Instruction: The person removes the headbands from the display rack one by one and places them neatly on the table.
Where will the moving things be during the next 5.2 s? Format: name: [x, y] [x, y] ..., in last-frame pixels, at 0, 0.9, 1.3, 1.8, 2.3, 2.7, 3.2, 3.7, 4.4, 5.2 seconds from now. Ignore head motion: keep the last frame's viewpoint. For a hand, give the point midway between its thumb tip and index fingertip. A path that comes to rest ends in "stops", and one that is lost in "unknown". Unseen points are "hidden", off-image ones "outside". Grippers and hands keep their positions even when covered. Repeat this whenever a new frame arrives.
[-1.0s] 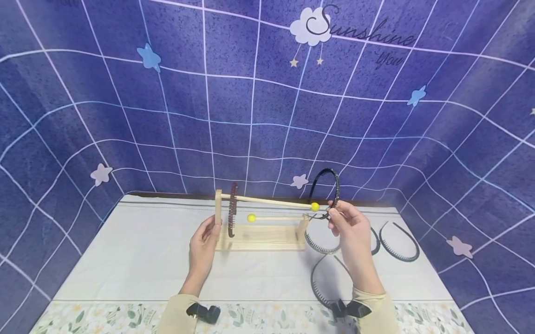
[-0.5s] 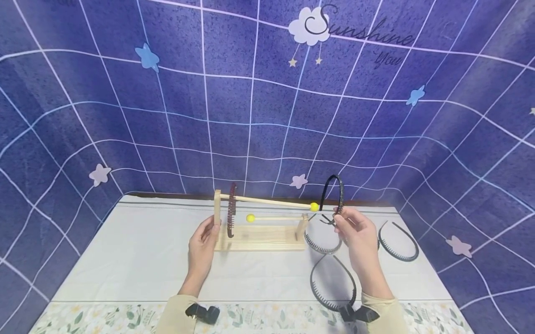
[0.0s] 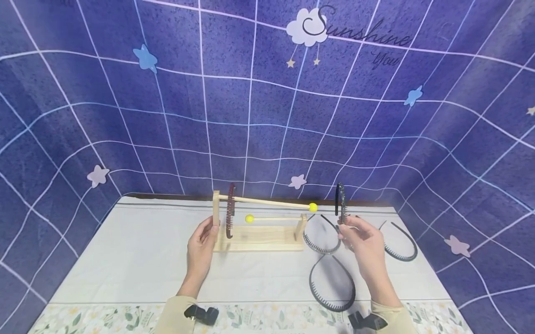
black toothed headband: [340, 204] [353, 216] [353, 227] [362, 234] [371, 244] [379, 255] [379, 272] [381, 283] [378, 289] [378, 286]
right hand: [336, 223] [353, 237] [355, 243] [365, 253] [375, 264] [384, 278] [389, 292] [393, 303] [392, 304] [390, 298]

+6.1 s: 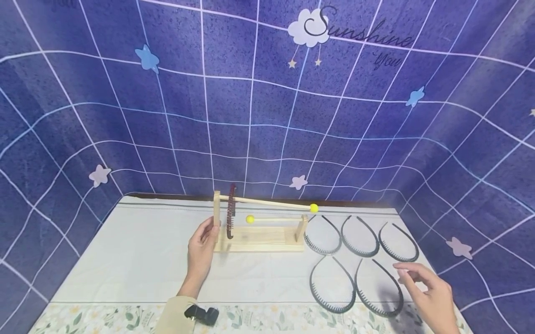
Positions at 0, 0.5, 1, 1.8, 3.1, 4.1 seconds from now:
right hand: [392, 269] [366, 251] [330, 247] [274, 240] [230, 223] [224, 221]

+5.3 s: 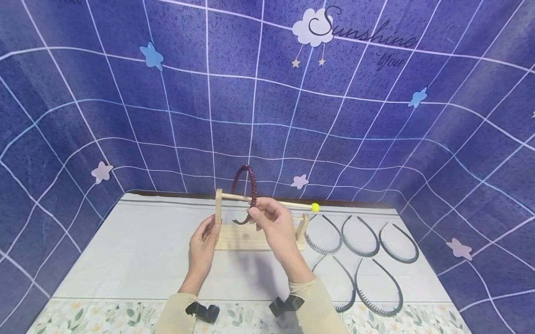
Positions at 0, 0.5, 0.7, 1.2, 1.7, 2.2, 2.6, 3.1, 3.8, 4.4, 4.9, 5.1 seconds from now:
dark red toothed headband: [246, 195] [257, 193] [265, 194] [289, 194] [298, 199] [314, 201] [326, 202] [340, 211] [368, 229] [389, 242] [405, 254] [412, 261]
right hand: [244, 208] [257, 207] [266, 209] [291, 210] [302, 215] [318, 217] [330, 218] [344, 227] [369, 251] [394, 266] [415, 280] [420, 287]

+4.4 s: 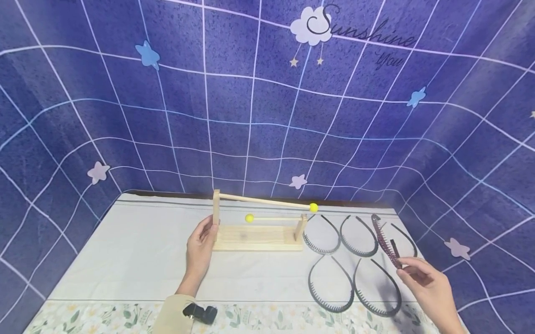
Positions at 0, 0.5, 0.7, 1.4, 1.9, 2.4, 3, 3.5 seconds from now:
dark red toothed headband: [387, 242] [403, 254] [411, 261] [421, 275] [427, 282] [426, 291] [427, 295] [427, 296]
right hand: [392, 267] [413, 280] [418, 287] [428, 300] [435, 308] [437, 315] stops

